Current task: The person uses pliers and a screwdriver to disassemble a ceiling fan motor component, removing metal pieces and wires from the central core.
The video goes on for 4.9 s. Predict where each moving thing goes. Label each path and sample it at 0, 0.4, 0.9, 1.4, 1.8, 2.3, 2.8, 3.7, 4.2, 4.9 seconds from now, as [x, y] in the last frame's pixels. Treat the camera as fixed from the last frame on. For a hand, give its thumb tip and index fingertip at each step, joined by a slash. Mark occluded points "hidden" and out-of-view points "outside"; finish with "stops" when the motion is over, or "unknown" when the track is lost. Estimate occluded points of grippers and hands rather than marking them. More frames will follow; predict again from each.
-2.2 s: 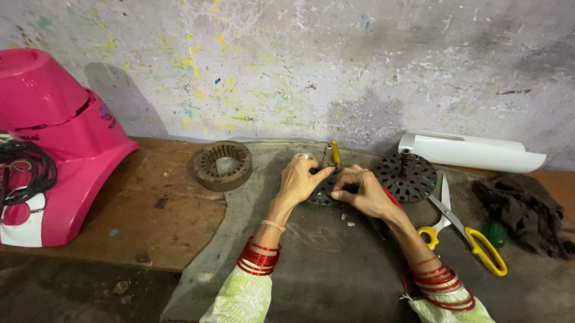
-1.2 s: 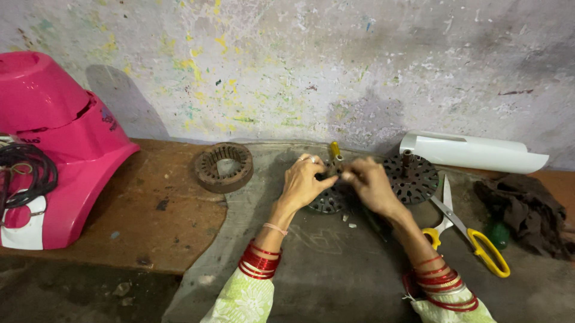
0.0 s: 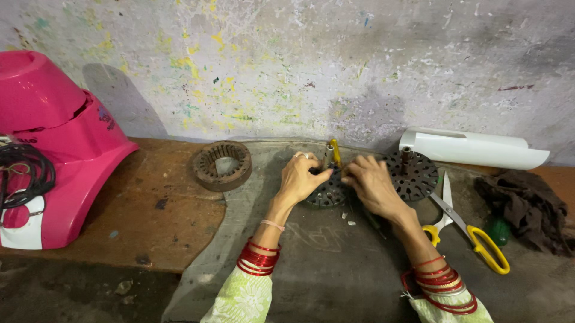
dark green slotted fan stator with silver shaft: [325, 187] [324, 182] [323, 179] [321, 179] [328, 171] [318, 179] stops
left hand: [330, 173]/[319, 173] [328, 167]/[315, 169] [325, 202]/[317, 158] [316, 207]/[325, 173] [330, 165]/[320, 158] [315, 152]/[310, 159] [320, 154]/[320, 151] [319, 157]/[321, 154] [318, 156]/[320, 153] [321, 163]/[320, 158]
right hand: [344, 181]/[348, 175] [350, 173]/[349, 158] [338, 203]/[338, 180] [340, 189]/[339, 172] [346, 167]/[347, 156] [341, 169]/[347, 157] [329, 171]/[335, 157] [350, 165]/[350, 153] [325, 176]/[328, 173] [348, 181]/[329, 171]

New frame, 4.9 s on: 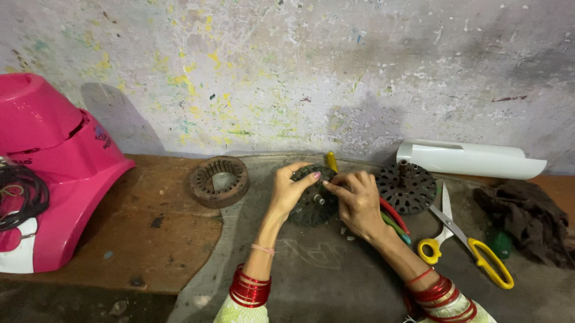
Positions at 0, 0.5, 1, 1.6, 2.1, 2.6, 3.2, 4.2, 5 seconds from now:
right hand: [345, 193]/[325, 184] [342, 194]/[327, 180] [340, 181]/[334, 175] [330, 176]/[337, 166] [328, 187]/[333, 178] [328, 181]/[329, 177] [336, 175]/[339, 172] [325, 182]/[329, 176] [334, 182]/[336, 178]

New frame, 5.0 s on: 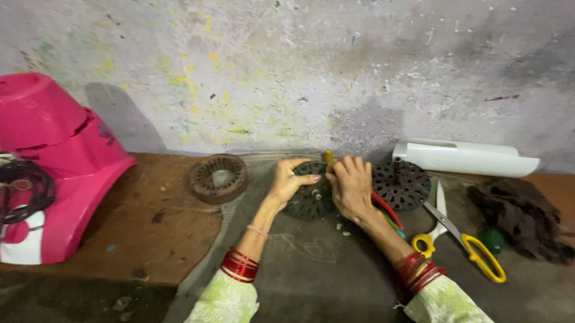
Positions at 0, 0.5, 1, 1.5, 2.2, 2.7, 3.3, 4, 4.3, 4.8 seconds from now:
left hand: [318, 180]/[319, 165] [306, 174]/[314, 162] [311, 174]/[317, 163] [311, 174]/[316, 164] [311, 176]/[315, 163] [314, 179]/[316, 163] stops
right hand: [330, 175]/[331, 171] [328, 172]/[337, 166] [328, 175]/[330, 171] [329, 173]/[332, 168] [343, 168]/[344, 162] [326, 175]/[331, 170] [328, 173]/[335, 172] [336, 175]/[342, 162] [328, 176]/[332, 171] [356, 170]/[357, 165]

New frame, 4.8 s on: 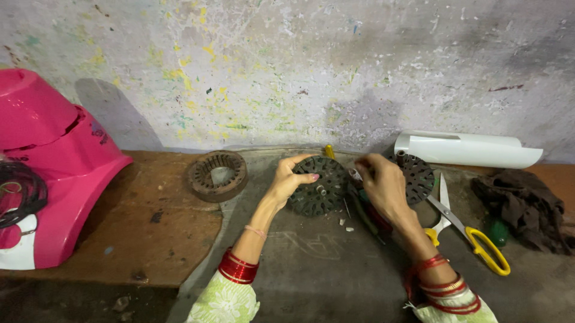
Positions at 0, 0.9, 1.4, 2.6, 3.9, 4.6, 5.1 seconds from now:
green-handled cutting pliers: [368, 215] [360, 215] [376, 218] [441, 197] [386, 171] [368, 174] [376, 188]
left hand: [316, 178]/[319, 158] [315, 178]/[317, 158] [316, 178]/[317, 158] [317, 178]/[317, 158] [372, 238]/[355, 219] [314, 152]/[303, 139] [346, 183]/[338, 152]
right hand: [360, 167]/[360, 161] [364, 224]/[373, 194] [393, 228]/[382, 189] [439, 206]/[426, 190] [410, 188]/[401, 148] [380, 178]/[380, 179] [392, 197]/[386, 178]

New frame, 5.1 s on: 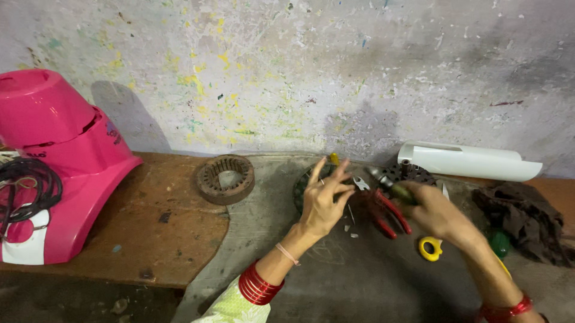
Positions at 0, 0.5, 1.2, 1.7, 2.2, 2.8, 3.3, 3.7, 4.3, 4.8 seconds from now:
green-handled cutting pliers: [398, 191] [424, 178] [348, 218] [346, 214] [345, 213] [345, 216] stops
left hand: [353, 189]/[347, 158] [367, 215]/[364, 188] [324, 169]/[325, 165] [323, 171]/[326, 166] [324, 172]/[325, 165] [325, 172]/[326, 166] [324, 170]/[324, 167] [325, 170]/[322, 168] [325, 172]/[323, 167] [325, 181]/[324, 167]
right hand: [397, 205]/[391, 186] [415, 187]/[408, 192] [346, 217]/[333, 226] [345, 210]/[331, 219] [345, 210]/[333, 220] [339, 217]/[338, 224] [327, 226]/[338, 225] [330, 225]/[340, 226] [342, 227]/[335, 223] [345, 220]/[334, 231]

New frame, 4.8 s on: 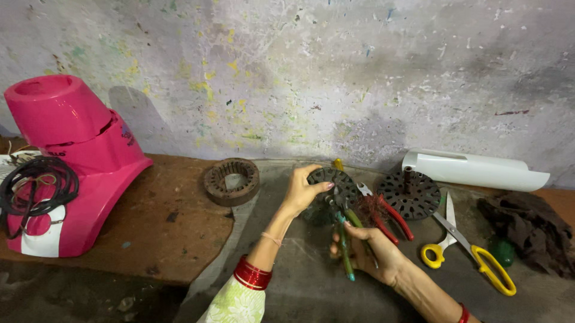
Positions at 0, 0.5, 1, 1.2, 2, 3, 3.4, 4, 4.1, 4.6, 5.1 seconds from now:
green-handled cutting pliers: [348, 224] [347, 229] [360, 235] [351, 230] [346, 216] [369, 230] [397, 208] [427, 220] [431, 221] [449, 238] [449, 238]
left hand: [330, 186]/[329, 172] [331, 184]/[329, 173] [330, 183]/[327, 168] [331, 184]/[330, 169] [332, 184]/[331, 172] [329, 179]/[322, 157] [331, 180]/[325, 160] [329, 181]/[327, 164] [328, 181]/[327, 165] [328, 176]/[327, 166] [322, 173]/[326, 166]
right hand: [349, 224]/[338, 235] [340, 234]/[347, 245] [358, 231]/[350, 245] [351, 227]/[332, 235] [346, 212]/[329, 223] [379, 220]/[348, 235] [390, 218]/[388, 206] [425, 214]/[411, 214] [422, 230]/[420, 217] [432, 211]/[440, 202] [334, 192]/[335, 159]

